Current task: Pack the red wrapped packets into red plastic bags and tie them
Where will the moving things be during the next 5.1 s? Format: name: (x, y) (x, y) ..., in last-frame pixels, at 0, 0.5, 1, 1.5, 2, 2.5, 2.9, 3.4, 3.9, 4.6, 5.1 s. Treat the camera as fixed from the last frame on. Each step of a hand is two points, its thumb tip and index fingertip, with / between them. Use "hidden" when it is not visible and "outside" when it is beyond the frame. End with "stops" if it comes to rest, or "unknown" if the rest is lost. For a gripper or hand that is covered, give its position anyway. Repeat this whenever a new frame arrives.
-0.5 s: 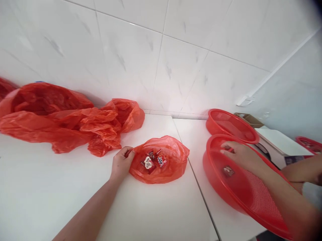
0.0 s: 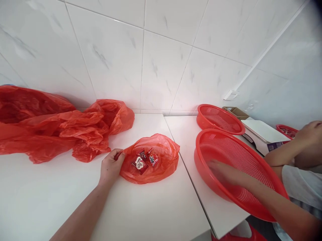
red plastic bag: (150, 159) (148, 161) (142, 158) stops
bunch of red wrapped packets: (144, 160) (144, 160) (144, 160) (142, 159) (139, 156) (141, 154) (142, 158) stops
red wrapped packet: (195, 161) (173, 159) (151, 157) (149, 152) (147, 157) (142, 159) (132, 153) stops
left hand: (124, 154)/(124, 155) (123, 154)/(124, 154) (121, 154)/(118, 148) (143, 164)/(142, 153) (141, 164)/(137, 150) (139, 161)/(139, 151) (130, 155)/(130, 151) (131, 156)/(130, 150) (130, 155)/(128, 148) stops

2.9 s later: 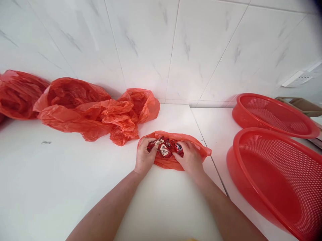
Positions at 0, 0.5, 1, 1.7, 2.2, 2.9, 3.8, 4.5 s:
red wrapped packet: (158, 143) (160, 141) (159, 142) (159, 141) (158, 141) (158, 141) (160, 140) (172, 143)
right hand: (176, 151)/(177, 143) (182, 151)/(178, 143) (185, 148)/(182, 141) (182, 150)/(182, 143) (186, 145)/(186, 140) (170, 147)/(166, 137) (185, 140)/(189, 139) (180, 143)/(180, 142)

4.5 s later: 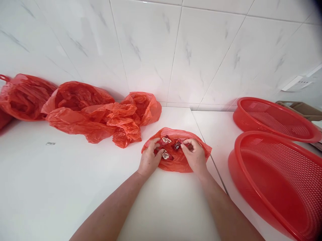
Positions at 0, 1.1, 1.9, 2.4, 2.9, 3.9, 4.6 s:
red plastic bag: (176, 151) (176, 151) (189, 158) (188, 168) (187, 165) (174, 144) (178, 150)
bunch of red wrapped packets: (170, 151) (174, 145) (180, 152) (180, 162) (175, 159) (176, 149) (173, 162)
red wrapped packet: (166, 140) (166, 140) (166, 140) (172, 161) (169, 160) hidden hidden
left hand: (162, 150)/(160, 139) (158, 151)/(162, 144) (156, 139)/(156, 137) (135, 172)/(129, 149) unknown
right hand: (182, 145)/(182, 144) (185, 148)/(186, 145) (224, 163)/(223, 159) (245, 173)/(242, 154) (204, 177)/(222, 154) unknown

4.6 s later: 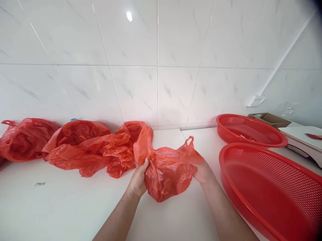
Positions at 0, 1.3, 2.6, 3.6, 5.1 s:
red plastic bag: (168, 171) (166, 169) (164, 174) (168, 177) (168, 181)
left hand: (150, 158)/(156, 157) (154, 161)/(156, 158) (156, 161)/(159, 160) (161, 166)/(163, 162) (162, 166)/(159, 169)
right hand: (188, 157)/(181, 151) (183, 152)/(181, 153) (173, 154)/(167, 155) (171, 156)/(173, 166) (170, 162)/(166, 156)

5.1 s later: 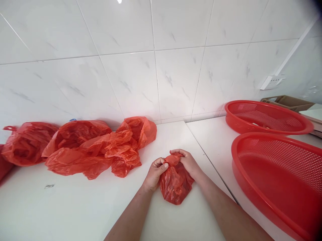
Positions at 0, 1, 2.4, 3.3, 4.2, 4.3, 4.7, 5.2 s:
red plastic bag: (175, 179) (172, 173) outside outside stops
red plastic bag: (77, 161) (77, 161) (77, 161) (61, 174) (165, 167) (169, 163) (171, 157) (177, 148)
left hand: (167, 164)/(164, 167) (164, 164)/(159, 152) (61, 210)/(42, 211) (56, 185)/(50, 179) (161, 170)/(161, 168) (164, 168)/(164, 165) (153, 168)/(146, 159) (155, 169)/(155, 169)
right hand: (176, 158)/(172, 152) (176, 160)/(175, 160) (174, 160)/(172, 159) (174, 160)/(172, 160) unknown

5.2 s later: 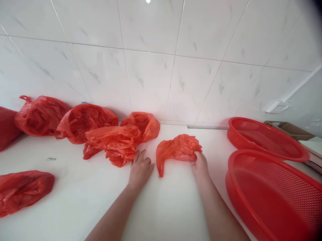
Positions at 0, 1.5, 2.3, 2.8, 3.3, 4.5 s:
red plastic bag: (177, 149) (175, 152) (171, 168) (166, 171) (161, 173) (167, 175)
left hand: (153, 164)/(153, 164) (147, 158)/(145, 160) (165, 174)/(161, 182) (133, 165)/(129, 161) (161, 176)/(159, 175) (155, 176)/(159, 167)
right hand: (193, 152)/(194, 149) (173, 158)/(170, 160) unknown

